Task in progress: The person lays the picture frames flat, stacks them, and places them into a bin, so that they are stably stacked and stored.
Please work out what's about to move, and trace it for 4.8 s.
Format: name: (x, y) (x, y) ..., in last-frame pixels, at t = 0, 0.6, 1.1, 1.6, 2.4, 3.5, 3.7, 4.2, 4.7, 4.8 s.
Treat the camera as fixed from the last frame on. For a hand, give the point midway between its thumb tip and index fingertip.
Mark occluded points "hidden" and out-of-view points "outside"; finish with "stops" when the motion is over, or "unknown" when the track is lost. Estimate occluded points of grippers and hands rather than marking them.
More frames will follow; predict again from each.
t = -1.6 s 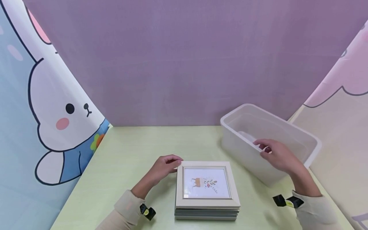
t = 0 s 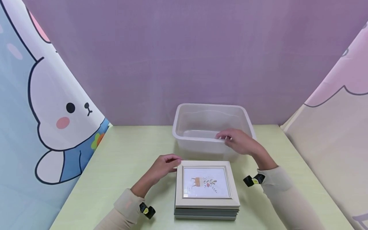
translucent white plastic bin: (213, 130) (200, 130) stops
stack of picture frames: (206, 188) (206, 188) (206, 188) (206, 188) (206, 188) (211, 178) (212, 173) (214, 150) (213, 115) (213, 110)
left hand: (181, 161) (181, 162) (179, 162) (176, 167) (177, 175) (179, 162) (178, 157) (176, 133) (174, 97) (174, 92)
right hand: (220, 140) (208, 140) (225, 141) (228, 165) (230, 178) (236, 169) (239, 163) (245, 139) (245, 105) (242, 99)

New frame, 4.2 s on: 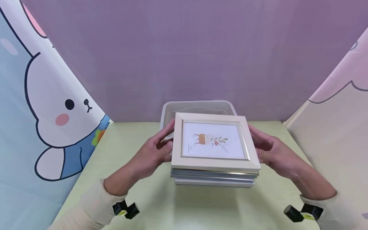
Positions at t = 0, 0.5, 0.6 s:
stack of picture frames: (214, 148) (213, 112) (212, 106)
left hand: (174, 130) (172, 93) (172, 88)
right hand: (246, 136) (246, 101) (243, 95)

